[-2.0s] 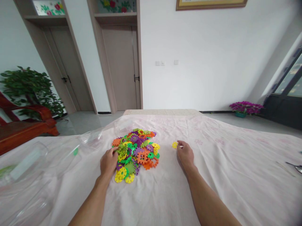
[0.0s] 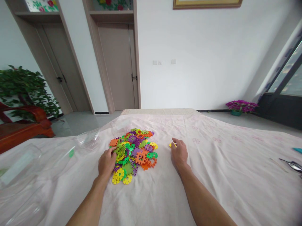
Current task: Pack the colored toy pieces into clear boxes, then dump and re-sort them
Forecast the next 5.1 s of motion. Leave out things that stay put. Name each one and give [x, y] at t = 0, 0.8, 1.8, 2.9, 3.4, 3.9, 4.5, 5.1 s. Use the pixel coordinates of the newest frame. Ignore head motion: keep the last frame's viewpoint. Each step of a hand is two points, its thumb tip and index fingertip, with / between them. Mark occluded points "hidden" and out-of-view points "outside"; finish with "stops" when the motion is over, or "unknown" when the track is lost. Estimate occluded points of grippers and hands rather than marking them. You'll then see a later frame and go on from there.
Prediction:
yellow snowflake disc: [154, 146] [151, 144] [155, 150] [171, 144] stops
purple gear piece: hidden hidden hidden hidden [149, 148] [157, 141] [182, 135] [186, 138]
right hand: [174, 144]/[172, 139] [154, 148]/[151, 145] [155, 152]/[153, 144] [152, 152]/[149, 145] [149, 154]/[147, 145] [162, 142]/[160, 142] [175, 139]/[177, 136] [149, 152]/[151, 153]

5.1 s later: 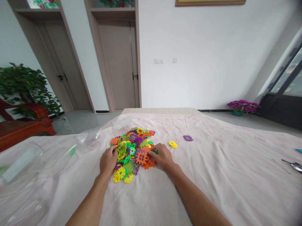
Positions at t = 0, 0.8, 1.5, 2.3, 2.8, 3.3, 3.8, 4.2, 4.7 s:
orange gear piece: [148, 163] [161, 138] [165, 142] [165, 134] [165, 134] [165, 134] [165, 134] [165, 134] hidden
orange gear piece: [153, 147] [153, 147] [153, 147] [153, 147] [153, 147] [152, 147] [156, 144] [162, 139] [164, 134]
right hand: [150, 151]/[152, 152] [164, 140]/[164, 142] [173, 143]/[171, 138] [161, 148]/[158, 146] [154, 149]/[154, 149] [155, 146]/[155, 146] [160, 145]/[158, 141] [166, 141]/[163, 135] [167, 137]/[168, 136]

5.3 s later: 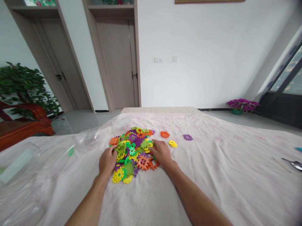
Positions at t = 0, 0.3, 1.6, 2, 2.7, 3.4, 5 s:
yellow snowflake disc: hidden hidden [148, 154] [154, 146] [176, 145] stops
orange gear ring: hidden hidden hidden [154, 154] [154, 154] [157, 154] [162, 134]
right hand: [151, 147]/[152, 141] [150, 148]/[151, 140] [149, 156]/[145, 146] [156, 145]/[153, 142] [160, 145]/[159, 145] [161, 152]/[158, 150] [165, 139]/[167, 139]

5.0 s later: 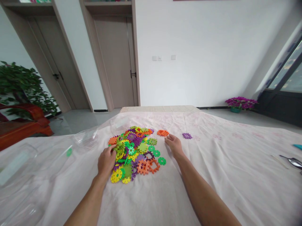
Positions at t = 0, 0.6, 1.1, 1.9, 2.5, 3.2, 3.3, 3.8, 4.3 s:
orange gear ring: [154, 166] [154, 166] [151, 153] [162, 133] stops
dark purple gear ring: [149, 156] [149, 156] [149, 156] [149, 156] [151, 154] [170, 136] [177, 135] [187, 136] [187, 136]
right hand: [164, 138]/[166, 138] [153, 167]/[149, 160] [155, 150]/[155, 149] [158, 143]/[158, 140] [152, 163]/[151, 151] [170, 138]/[170, 136] [176, 137]/[176, 135] [169, 139]/[168, 137] [144, 157]/[144, 158]

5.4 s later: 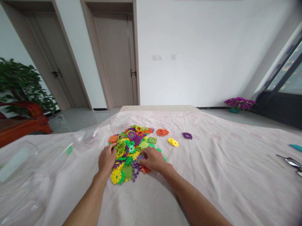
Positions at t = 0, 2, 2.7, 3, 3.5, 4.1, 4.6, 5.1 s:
purple toothed square: [141, 159] [193, 136] [191, 137] [191, 137] [191, 137] [192, 136] [199, 136] [199, 136]
orange square window piece: [145, 169] [145, 169] [149, 166] [149, 161] [162, 133] stops
right hand: [139, 161]/[142, 157] [182, 136]/[182, 132] [154, 173]/[152, 161] [153, 159]/[151, 156] [165, 138]/[165, 134] [183, 138]/[183, 136] [186, 138]/[188, 133] [159, 154]/[159, 148]

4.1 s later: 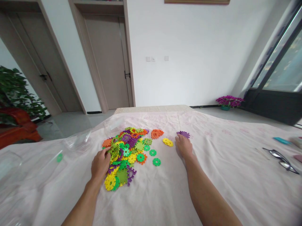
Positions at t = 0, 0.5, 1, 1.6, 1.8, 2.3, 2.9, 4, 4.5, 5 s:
purple toothed square: [185, 135] [192, 134] stops
green snowflake disc: [157, 162] [157, 162] [157, 162] [157, 164] [158, 164] [177, 141] [179, 143] stops
green snowflake disc: [153, 153] [153, 153] [153, 153] [156, 161] [157, 162] [177, 140] [179, 143] [179, 143] hidden hidden
green snowflake disc: [147, 148] [147, 148] [147, 148] [147, 148] [147, 148] [147, 148] [147, 148] [147, 149] [168, 138] [180, 141]
right hand: [177, 137]/[178, 135] [180, 137]/[182, 133] [155, 154]/[154, 149] [158, 167]/[154, 159] [159, 167]/[157, 159] [178, 142]/[177, 139] [164, 145]/[163, 138] [146, 151]/[148, 150] [171, 137]/[169, 135] [164, 141]/[159, 138]

